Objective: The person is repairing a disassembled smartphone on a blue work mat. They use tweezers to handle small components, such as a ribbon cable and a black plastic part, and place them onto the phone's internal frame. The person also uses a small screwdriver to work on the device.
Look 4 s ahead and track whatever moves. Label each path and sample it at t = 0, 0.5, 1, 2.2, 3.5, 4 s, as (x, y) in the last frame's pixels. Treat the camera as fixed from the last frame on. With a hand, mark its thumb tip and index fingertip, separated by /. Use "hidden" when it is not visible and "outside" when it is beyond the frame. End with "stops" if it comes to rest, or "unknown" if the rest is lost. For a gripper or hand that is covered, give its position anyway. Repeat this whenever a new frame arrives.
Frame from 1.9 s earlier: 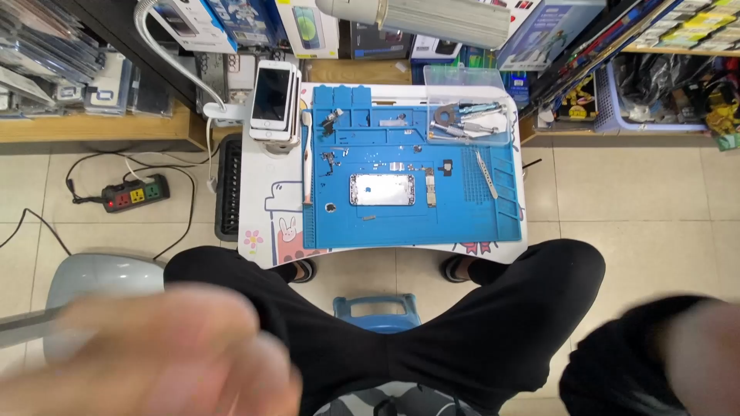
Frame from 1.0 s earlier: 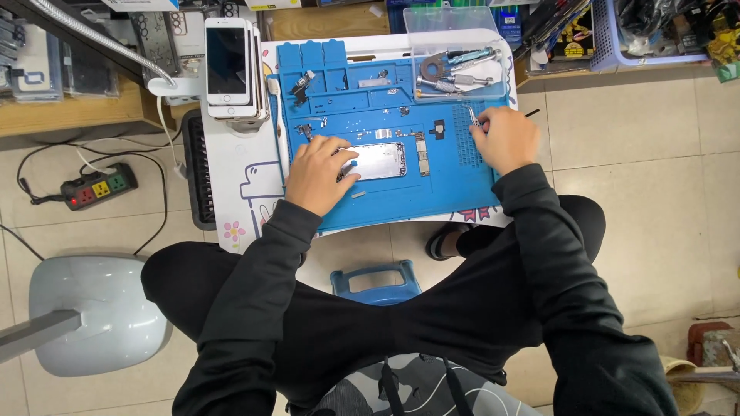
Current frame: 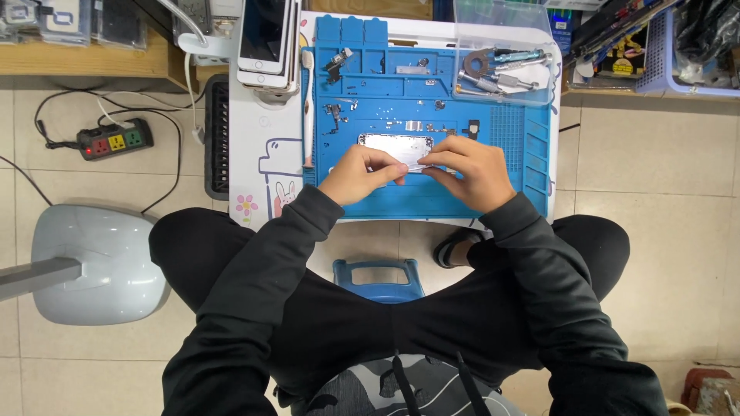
metal curved tweezers: (492, 117) (455, 117) (426, 116) (446, 112) (427, 130) (425, 131)
left hand: (403, 167)/(409, 171) (337, 103)/(338, 100) (329, 113)/(324, 108) (308, 142)/(310, 139) (319, 143)/(315, 147) (319, 147)/(318, 149)
right hand: (426, 163)/(422, 162) (465, 122)/(462, 118) (463, 119)/(460, 113) (465, 119)/(461, 114) (457, 128)/(454, 123) (455, 129)/(451, 123)

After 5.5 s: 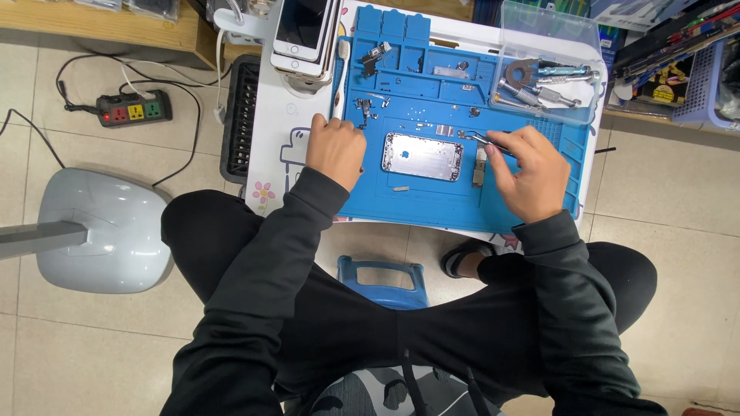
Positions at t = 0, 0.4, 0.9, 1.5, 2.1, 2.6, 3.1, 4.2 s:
metal curved tweezers: (488, 141) (488, 142) (487, 142) (487, 142) (485, 145) (485, 145) (512, 135) (543, 159)
left hand: (350, 149)/(350, 152) (351, 148)/(348, 149) (354, 147)/(350, 148) (357, 152)/(351, 147) (357, 142)/(348, 144) (374, 139)/(367, 141) (372, 126)/(367, 128) (434, 161)/(432, 142)
right hand: (491, 144)/(488, 135) (492, 144)/(488, 136) (493, 144)/(488, 137) (491, 145)/(487, 137) (487, 148)/(484, 140) (489, 147)/(486, 139) (517, 138)/(512, 129) (480, 149)/(478, 138)

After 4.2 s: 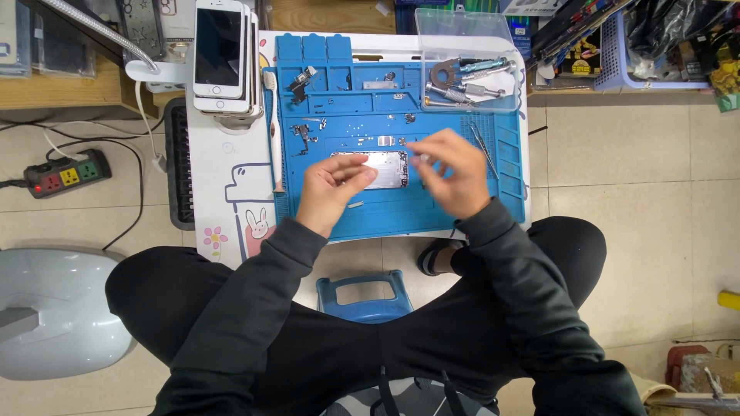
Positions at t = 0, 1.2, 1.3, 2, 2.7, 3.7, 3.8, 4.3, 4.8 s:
left hand: (376, 175)/(370, 157) (373, 179)/(374, 158) (372, 179)/(372, 159) (376, 201)/(379, 194) (336, 166)/(332, 167) (287, 173)/(290, 169) (281, 170)/(278, 168) (302, 193)/(301, 191) (306, 195)/(301, 185)
right hand: (417, 155)/(412, 146) (382, 174)/(382, 175) (382, 175)/(382, 177) (374, 199)/(376, 200) (383, 177)/(394, 185) stops

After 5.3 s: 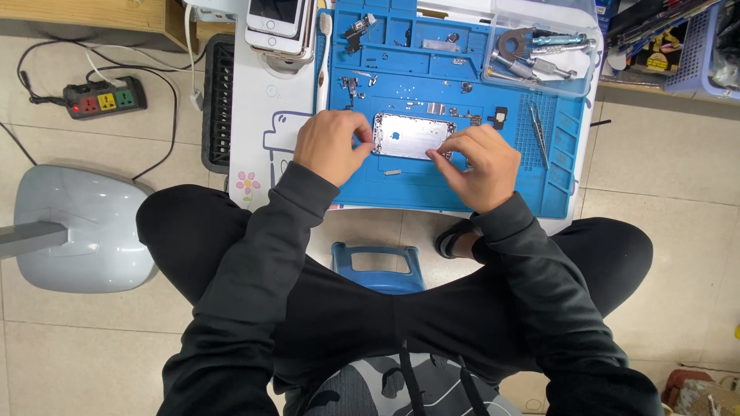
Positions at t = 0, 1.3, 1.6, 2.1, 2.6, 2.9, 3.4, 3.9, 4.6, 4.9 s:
small round black cover piece: hidden (396, 121) (407, 118) (421, 140) (424, 134) (426, 134) (399, 133) stops
left hand: (365, 143)/(366, 143) (399, 125)/(401, 116) (399, 119)/(405, 119) (418, 139)/(412, 143) (418, 135)/(415, 134) (414, 132)/(411, 133) (381, 129)/(379, 116) (384, 139)/(383, 125) (381, 141)/(386, 141) (380, 142)/(386, 140)
right hand: (433, 145)/(438, 151) (409, 121)/(405, 114) (415, 118)/(410, 114) (426, 141)/(423, 143) (433, 132)/(426, 140) (438, 136)/(428, 144) (409, 128)/(405, 124) (400, 131)/(397, 128) (401, 129)/(401, 128) (404, 132)/(403, 130)

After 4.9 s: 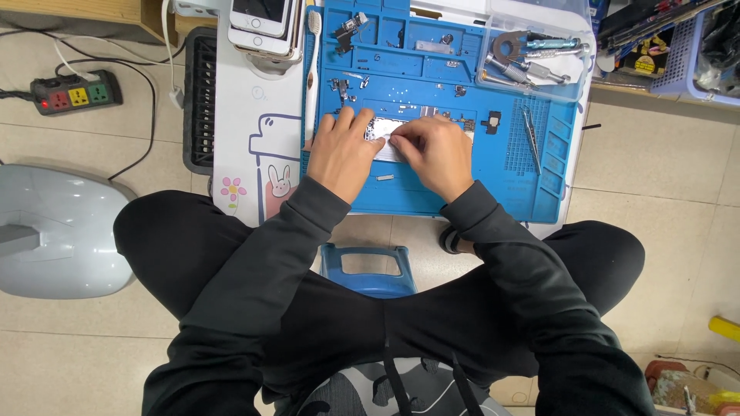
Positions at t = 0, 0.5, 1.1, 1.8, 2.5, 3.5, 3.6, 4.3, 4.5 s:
metal curved tweezers: (532, 140) (532, 140) (532, 140) (532, 140) (536, 128) (531, 124) (531, 123) (420, 91) (386, 61)
left hand: (371, 146)/(378, 144) (371, 146)/(379, 144) (376, 145)/(381, 144) (387, 136)/(387, 139) (396, 133)/(391, 135) (386, 119)/(372, 127) (387, 122)/(376, 127) (384, 144)/(385, 139) (395, 154)/(396, 147)
right hand: (397, 137)/(396, 134) (397, 135)/(397, 133) (418, 123)/(410, 122) (532, 121)/(533, 113) (537, 140)/(542, 138) (528, 130)/(536, 137) (530, 130)/(536, 138) (426, 94)/(426, 88) (398, 72)/(396, 65)

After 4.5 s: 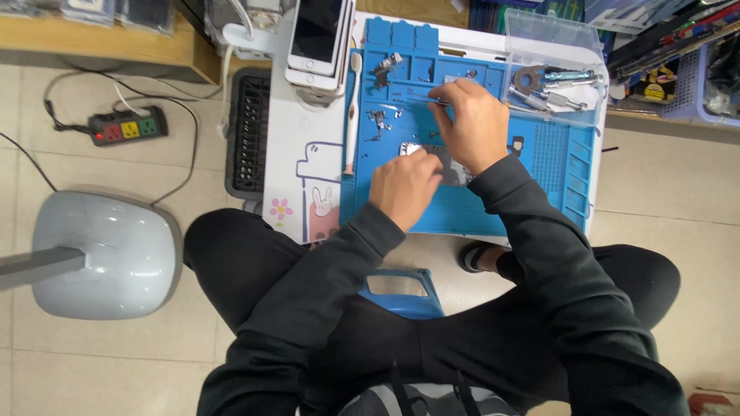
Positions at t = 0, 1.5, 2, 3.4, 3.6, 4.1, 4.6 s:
metal curved tweezers: (435, 101) (420, 102) (472, 118) (544, 156) (551, 153) (552, 142) (528, 147)
silver phone rear housing: (439, 164) (439, 164) (439, 164) (449, 170) (449, 170) (451, 169) (462, 178)
left hand: (434, 181)/(435, 175) (444, 166)/(442, 167) (429, 124)/(429, 104) (454, 188)/(452, 163) (454, 187)/(452, 163) (453, 188)/(465, 163) (461, 172)/(462, 145)
right hand: (438, 109)/(436, 104) (427, 106)/(425, 102) (469, 119)/(467, 117) (525, 160)/(519, 161) (529, 159)/(522, 160) (532, 147)/(527, 147) (514, 155)/(511, 152)

